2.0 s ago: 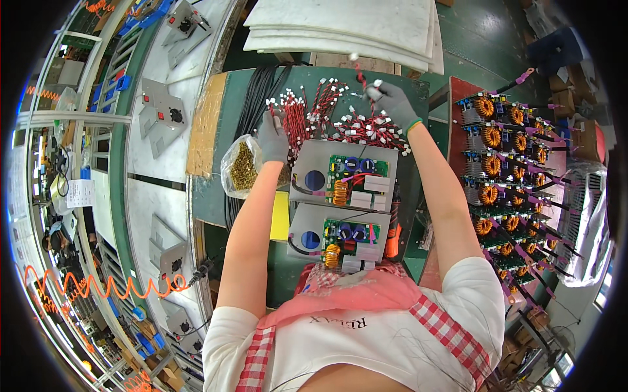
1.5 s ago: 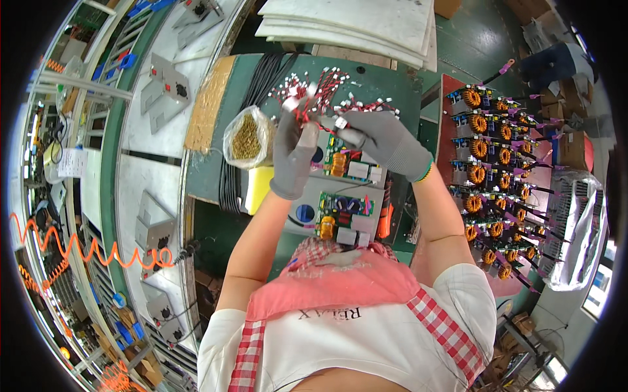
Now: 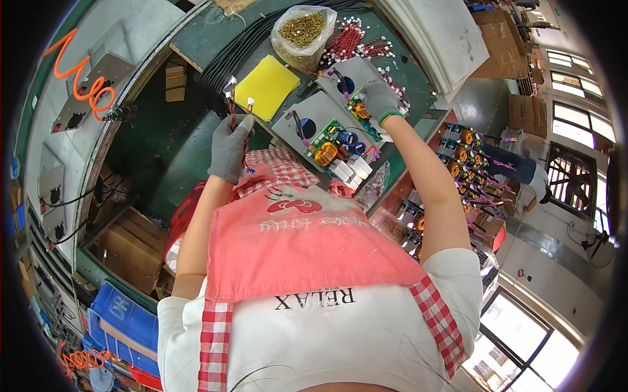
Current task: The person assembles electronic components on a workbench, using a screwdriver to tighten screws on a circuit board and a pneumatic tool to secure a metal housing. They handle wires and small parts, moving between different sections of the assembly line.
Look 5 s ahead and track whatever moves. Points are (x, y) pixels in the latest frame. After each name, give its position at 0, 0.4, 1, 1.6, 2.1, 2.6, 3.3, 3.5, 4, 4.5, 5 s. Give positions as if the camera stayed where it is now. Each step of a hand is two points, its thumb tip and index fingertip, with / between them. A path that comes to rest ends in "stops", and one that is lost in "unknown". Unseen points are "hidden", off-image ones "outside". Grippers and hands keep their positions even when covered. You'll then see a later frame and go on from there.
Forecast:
bunch of red-black wires with white plugs: (233, 110) (240, 107) (249, 96) (256, 110) (273, 114) (238, 126) (232, 122) (235, 123) (261, 123) (247, 140) (224, 150)
left hand: (250, 118)/(251, 123) (254, 117)/(256, 121) (265, 108)/(263, 108) (271, 117)/(273, 118) (289, 132)/(289, 122) (250, 139)/(254, 134) (244, 140)/(248, 134) (245, 138)/(251, 135) (256, 139)/(270, 145) (252, 151)/(264, 148) (228, 159)/(243, 160)
right hand: (364, 96)/(364, 92) (368, 94)/(368, 91) (365, 93)/(365, 87) (300, 97)/(296, 85) (317, 115)/(315, 104) (336, 143)/(334, 138) (333, 139)/(332, 137) (330, 137)/(329, 133) (308, 128)/(310, 122) (316, 134)/(316, 124) (323, 146)/(323, 140)

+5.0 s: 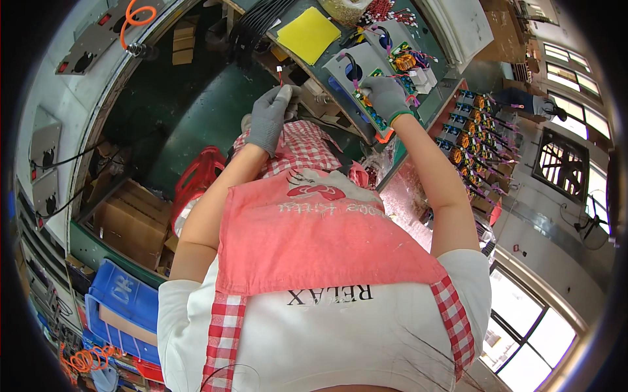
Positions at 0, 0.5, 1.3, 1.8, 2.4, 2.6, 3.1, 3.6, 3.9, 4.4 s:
grey plate with circuit board: (365, 86) (365, 86) (365, 86) (365, 86) (365, 86) (365, 86) (365, 86) (365, 86) (366, 91) (355, 64)
red-black wire with white plugs: hidden hidden hidden hidden hidden hidden hidden hidden (410, 34) (379, 33)
left hand: (287, 87)/(299, 91) (280, 88)/(292, 92) (331, 92)/(326, 84) (327, 94)/(326, 94) (336, 91)/(332, 92) (334, 98)/(331, 98) (346, 112)/(345, 114) (351, 118)/(350, 118) (344, 118)/(343, 119) (334, 100)/(338, 90)
right hand: (367, 92)/(365, 87) (364, 93)/(366, 90) (371, 44)/(369, 36) (393, 59)/(392, 57) (392, 56)/(393, 54) (391, 55)/(390, 53) (362, 30)/(363, 26) (406, 1)/(402, 7) (463, 41)/(460, 43) (416, 66)/(416, 70)

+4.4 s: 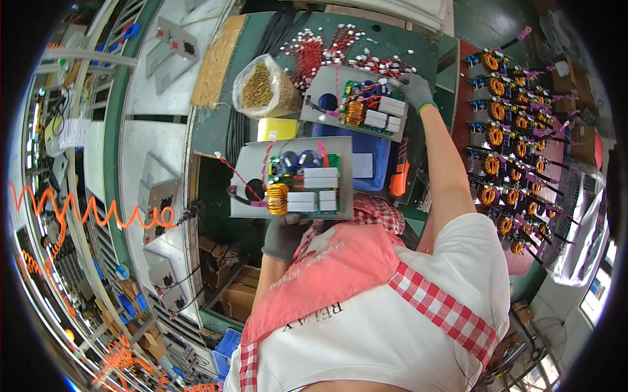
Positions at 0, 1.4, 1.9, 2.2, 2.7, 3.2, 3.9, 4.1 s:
grey plate with circuit board: (291, 179) (209, 325) (163, 317) (137, 300) (162, 298) stops
grey plate with circuit board: (355, 103) (128, 272) (145, 265) (145, 265) (145, 265) (145, 265) (146, 267) (148, 271)
grey metal housing with power cord: (174, 299) (174, 299) (174, 299) (174, 297) (173, 293) (166, 290) (169, 286) (169, 286)
left hand: (294, 220)/(301, 202) (216, 321)/(213, 317) (173, 329)/(171, 321) (167, 306)/(164, 298) (177, 309)/(173, 308) (168, 310)/(164, 310) (159, 273)/(154, 270) (158, 274)/(150, 272)
right hand: (393, 82)/(401, 81) (123, 274)/(123, 273) (133, 305)/(138, 307) (119, 301)/(122, 303) (160, 301)/(160, 299) (160, 301)/(159, 297) (147, 265)/(140, 258) (151, 266)/(144, 261)

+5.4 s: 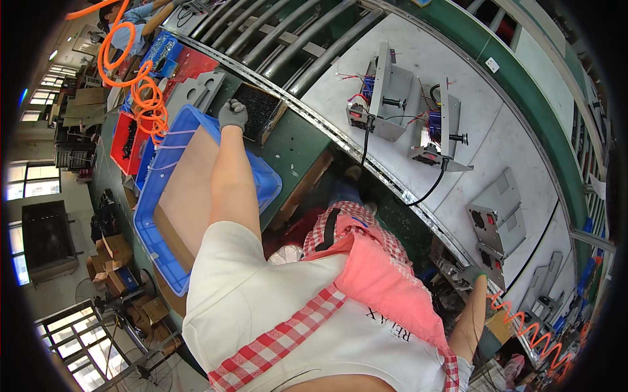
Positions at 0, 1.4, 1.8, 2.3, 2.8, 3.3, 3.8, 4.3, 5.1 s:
silver pneumatic screwdriver: (453, 273) (387, 190) (376, 178) (378, 170) (379, 168) (382, 158) (380, 159) (373, 160) (372, 148)
left hand: (228, 99)/(230, 96) (379, 131)/(384, 141) (367, 129)/(365, 139) (385, 75)/(374, 83) (384, 78)/(373, 87) (386, 78)/(370, 91) (384, 79)/(367, 91) (384, 78)/(369, 88) (366, 94)/(370, 111)
right hand: (457, 280)/(461, 274) (366, 226)/(380, 209) (353, 207)/(370, 200) (358, 183)/(367, 191) (357, 183)/(370, 188) (356, 182)/(361, 188) (352, 181)/(362, 185) (351, 178)/(358, 182) (343, 179)/(366, 175)

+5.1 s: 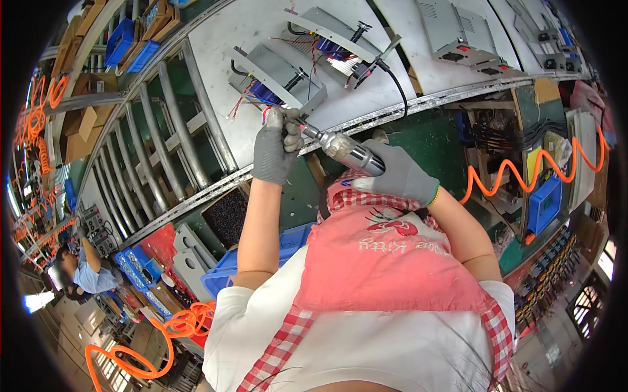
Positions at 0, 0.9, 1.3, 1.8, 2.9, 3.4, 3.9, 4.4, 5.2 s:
silver pneumatic screwdriver: (348, 152) (359, 157) (381, 145) (383, 136) (358, 153) (362, 160) (355, 163) (353, 144) (349, 143)
left hand: (273, 109)/(294, 113) (275, 107)/(288, 117) (247, 81)/(256, 88) unknown
right hand: (356, 186)/(361, 155) (366, 188)/(372, 167) (389, 176)/(386, 158) (388, 163)/(389, 155) (371, 181)/(374, 166) (370, 189)/(372, 168) (363, 193)/(366, 173) (354, 169)/(363, 159) (351, 167)/(362, 153)

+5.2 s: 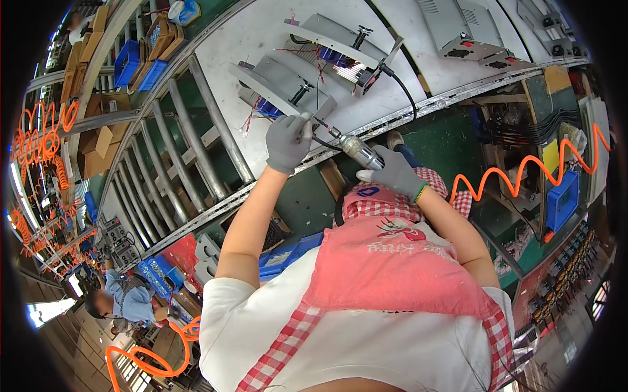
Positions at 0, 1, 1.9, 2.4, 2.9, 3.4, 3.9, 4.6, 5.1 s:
grey plate with circuit board: (336, 49) (336, 49) (336, 49) (318, 52) (316, 53) (319, 50) (322, 47) (311, 53) (311, 53)
grey metal housing with power cord: (348, 59) (348, 59) (348, 59) (338, 51) (338, 56) (340, 53) (344, 51) (330, 58) (330, 58)
silver pneumatic screwdriver: (359, 151) (374, 156) (414, 126) (442, 107) (418, 103) (412, 100) (406, 103) (420, 107) (409, 110)
left hand: (308, 122)/(309, 116) (260, 104)/(264, 93) (357, 74)/(365, 85) (313, 45)/(302, 55) (311, 40)/(302, 53) (314, 39)/(301, 55) (323, 37)/(305, 49) (289, 73)/(291, 68) (328, 76)/(337, 71)
right hand: (362, 175)/(373, 160) (377, 182)/(383, 168) (429, 159)/(419, 138) (446, 127)/(446, 114) (425, 123)/(427, 114) (417, 118)/(421, 111) (411, 119)/(415, 113) (425, 125)/(419, 113) (424, 142)/(421, 129)

